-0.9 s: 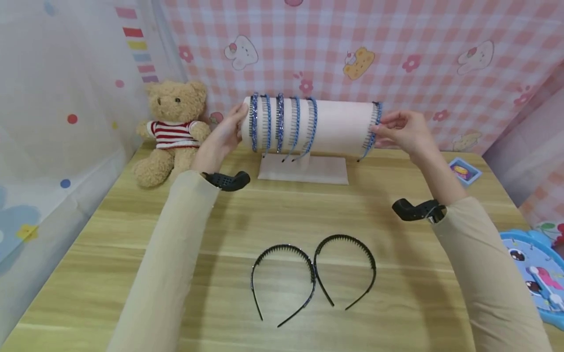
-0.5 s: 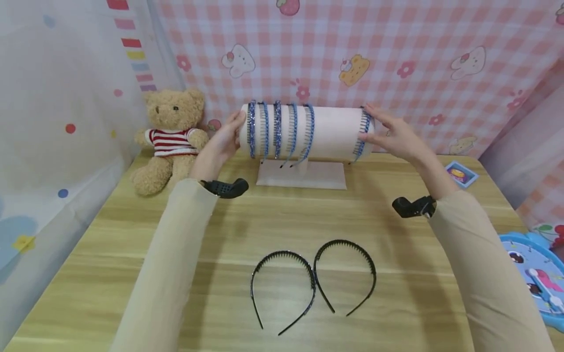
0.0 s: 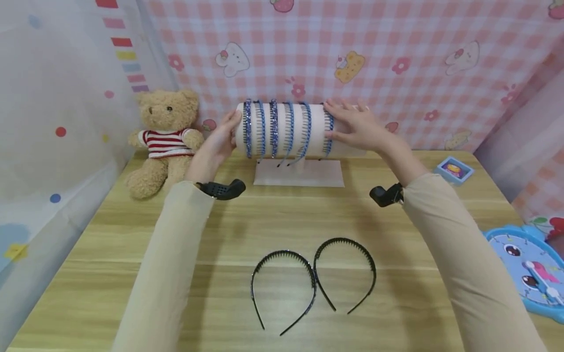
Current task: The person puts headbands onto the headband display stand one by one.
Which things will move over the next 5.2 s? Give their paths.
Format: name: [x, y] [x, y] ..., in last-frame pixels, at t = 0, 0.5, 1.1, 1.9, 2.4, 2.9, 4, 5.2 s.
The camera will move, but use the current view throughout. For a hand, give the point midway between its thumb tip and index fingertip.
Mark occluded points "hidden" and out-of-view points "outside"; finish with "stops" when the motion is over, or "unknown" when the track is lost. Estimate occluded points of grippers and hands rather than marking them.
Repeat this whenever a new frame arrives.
black toothed headband: [345, 269] [345, 269] [345, 269] [344, 268] [358, 235] [376, 185] [367, 131] [360, 131]
right hand: [321, 121] [312, 122] [352, 127] [343, 234] [358, 208] [380, 168] [363, 115] [357, 127]

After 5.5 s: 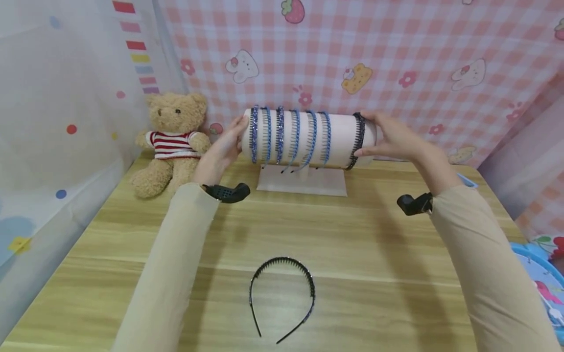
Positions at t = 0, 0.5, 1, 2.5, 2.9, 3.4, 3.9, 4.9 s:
black toothed headband: [358, 140] [341, 138] stops
dark blue glittery headband: [282, 292] [282, 292] [282, 292] [302, 273] [345, 237] [375, 182] [370, 143] [365, 141]
right hand: [354, 135] [338, 133] [335, 128] [308, 240] [354, 215] [384, 163] [369, 130] [360, 141]

